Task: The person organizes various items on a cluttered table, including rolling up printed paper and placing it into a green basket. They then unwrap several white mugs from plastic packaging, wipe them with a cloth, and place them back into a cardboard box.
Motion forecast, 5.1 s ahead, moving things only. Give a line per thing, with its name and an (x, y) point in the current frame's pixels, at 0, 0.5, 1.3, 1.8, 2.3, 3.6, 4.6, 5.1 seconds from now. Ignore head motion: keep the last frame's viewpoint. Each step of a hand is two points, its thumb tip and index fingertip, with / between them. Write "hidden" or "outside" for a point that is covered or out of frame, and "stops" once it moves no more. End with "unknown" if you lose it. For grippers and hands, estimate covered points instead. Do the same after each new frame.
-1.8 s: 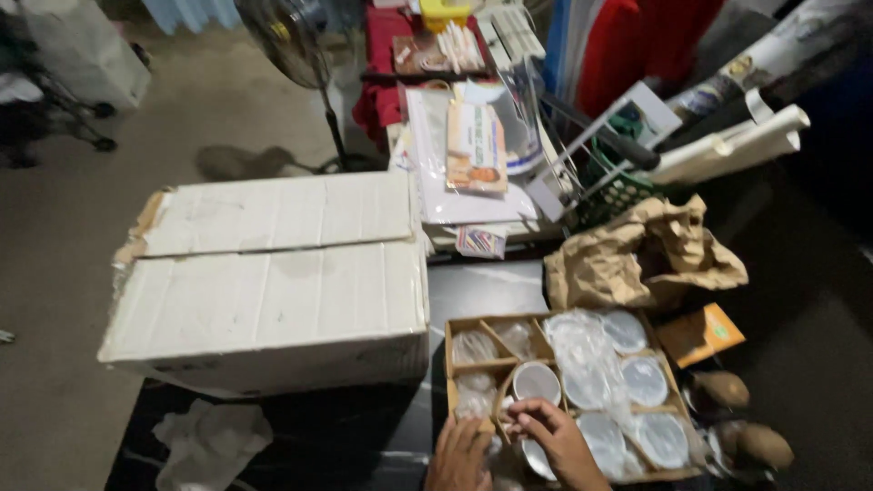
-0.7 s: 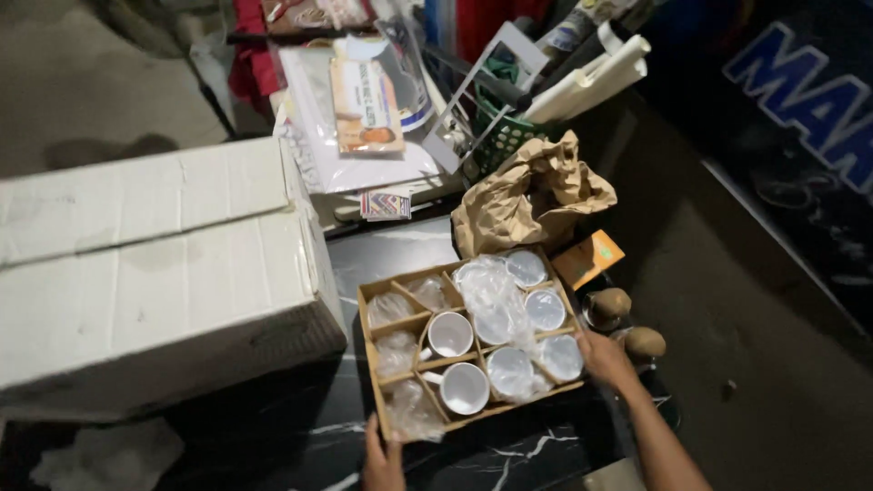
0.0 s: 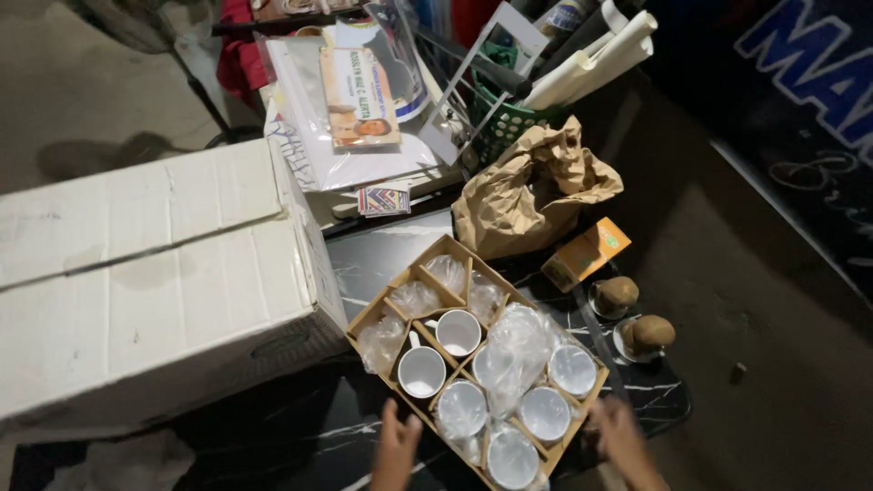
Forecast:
cardboard divider tray of white mugs: (477, 363) (465, 354) (407, 292) stops
white paper sheet with rectangular cutouts: (484, 85) (484, 85) (484, 85) (484, 85) (505, 81) (548, 318) (562, 370) (539, 365)
left hand: (416, 422)/(391, 402) (412, 399)/(388, 374) (373, 406)/(345, 361) unknown
right hand: (594, 408)/(595, 405) (554, 407)/(571, 399) (479, 360)/(498, 346) (532, 78)/(541, 41) (554, 31)/(547, 27) (608, 225)/(598, 220) (570, 315)/(550, 302) (562, 313)/(541, 297)

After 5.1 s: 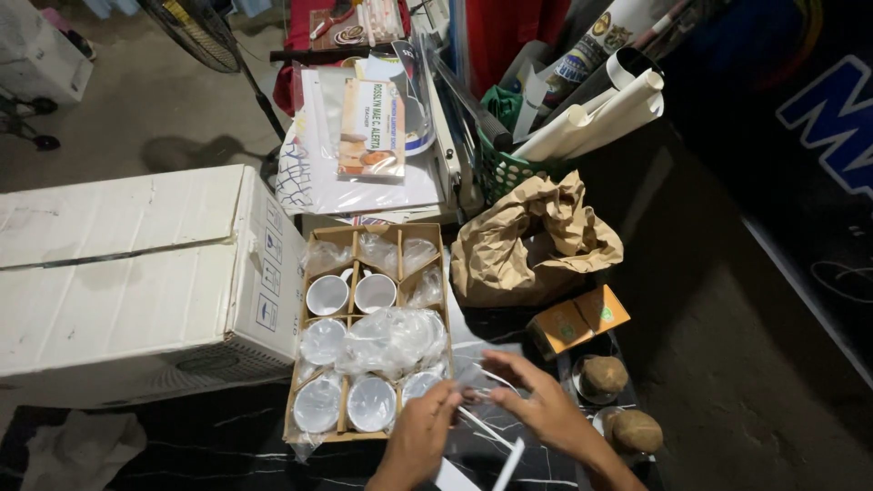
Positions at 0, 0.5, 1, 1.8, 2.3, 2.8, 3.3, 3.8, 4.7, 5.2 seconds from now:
white paper sheet with rectangular cutouts: (480, 434) (475, 423) (474, 407) (481, 426) (480, 426) (493, 465) (482, 440) (476, 428) (488, 410) (550, 227)
left hand: (456, 396)/(469, 392) (446, 384)/(464, 382) (441, 377)/(460, 377) (447, 399)/(455, 394) (420, 380)/(477, 397) outside/(511, 464) (471, 450)/(462, 441) (479, 449)/(466, 410) (469, 381)/(462, 393) (542, 286)/(555, 253)
right hand: (497, 385)/(485, 362) (516, 388)/(505, 370) (513, 386)/(498, 374) (518, 406)/(513, 400) (515, 432)/(509, 424) (506, 449)/(503, 451) (504, 452)/(489, 392) (515, 411)/(506, 399) (509, 398)/(489, 408) (586, 227)/(573, 214)

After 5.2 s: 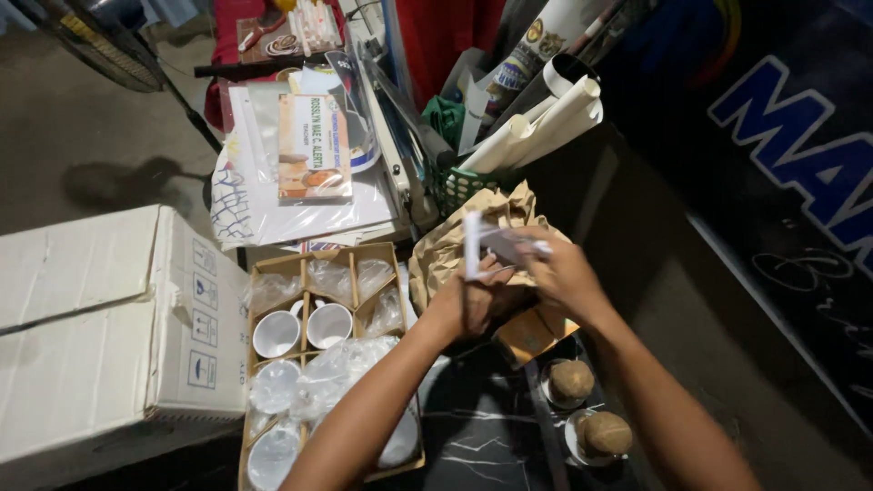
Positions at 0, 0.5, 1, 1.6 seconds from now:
left hand: (492, 309)/(503, 273) (457, 293)/(465, 281) (453, 300)/(461, 285) (441, 312)/(442, 270)
right hand: (528, 248)/(514, 235) (512, 247)/(507, 241) (466, 269)/(468, 268) (445, 258)/(451, 252)

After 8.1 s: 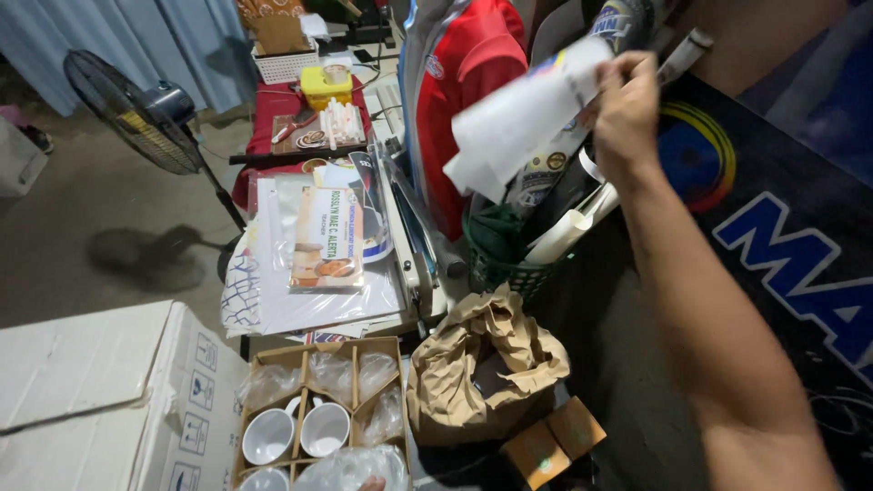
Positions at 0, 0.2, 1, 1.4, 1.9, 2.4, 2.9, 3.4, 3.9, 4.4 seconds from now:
translucent printed film sheet: (525, 120) (507, 135) outside outside outside outside outside outside outside outside
right hand: (605, 62)/(607, 66) (624, 61)/(612, 64) (463, 451)/(464, 448) outside/(401, 454) outside outside outside outside outside outside

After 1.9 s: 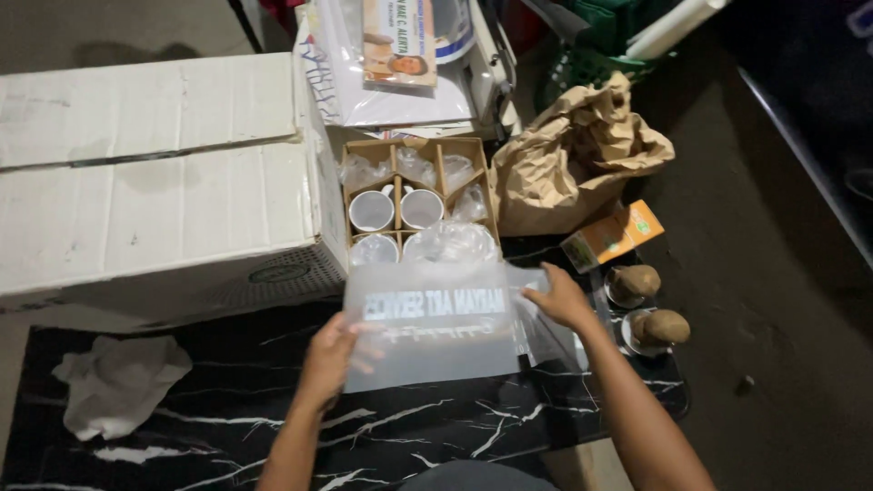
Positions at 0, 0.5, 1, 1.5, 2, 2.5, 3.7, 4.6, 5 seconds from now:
translucent printed film sheet: (443, 325) (440, 331) (489, 288) (487, 296) (495, 354) (531, 366) (538, 349) (532, 332) (521, 328)
left hand: (355, 326)/(366, 310) (281, 326)/(296, 319) (341, 180)/(344, 169) (480, 396)/(495, 366) (462, 403)/(471, 387) (489, 441)/(489, 401) (490, 381)/(491, 365) (515, 380)/(514, 357) (508, 362)/(504, 354)
right hand: (524, 292)/(544, 267) (593, 321)/(591, 322) (671, 354)/(659, 328) (498, 386)/(491, 375) (480, 424)/(486, 395) (503, 436)/(511, 403) (523, 389)/(527, 367) (528, 396)/(534, 357) (534, 400)/(542, 362)

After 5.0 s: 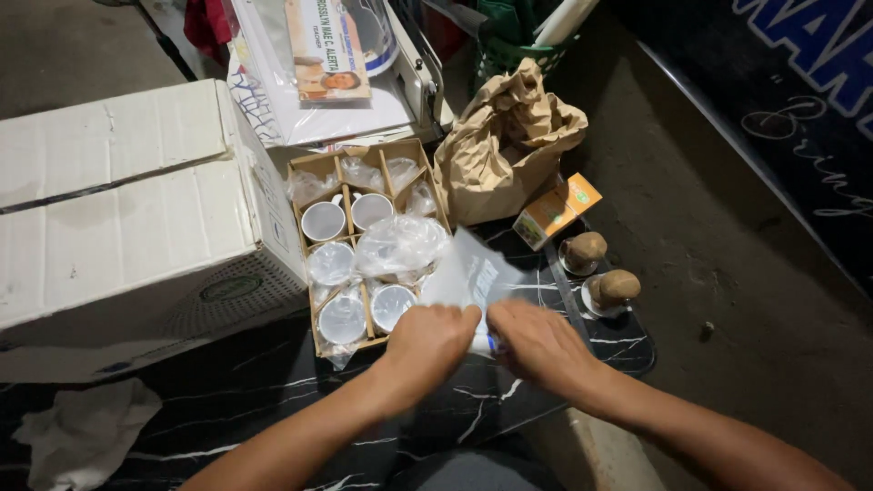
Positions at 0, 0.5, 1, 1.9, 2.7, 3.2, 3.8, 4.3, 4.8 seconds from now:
translucent printed film sheet: (475, 297) (472, 293) (468, 312) (450, 320) (451, 333) (439, 323) (420, 320) (413, 299) (349, 368)
left hand: (467, 331)/(462, 324) (470, 321)/(467, 315) (452, 325)/(450, 302) (428, 316)/(425, 307) (430, 337)/(423, 326) (429, 353)/(418, 325) (431, 332)/(410, 309) (438, 310)/(410, 295) (434, 330)/(420, 276)
right hand: (497, 363)/(497, 325) (498, 347)/(497, 313) (484, 340)/(484, 301) (473, 326)/(469, 302) (470, 349)/(466, 319) (528, 275)/(492, 263) (464, 324)/(489, 244) (497, 290)/(512, 240) (438, 312)/(426, 301)

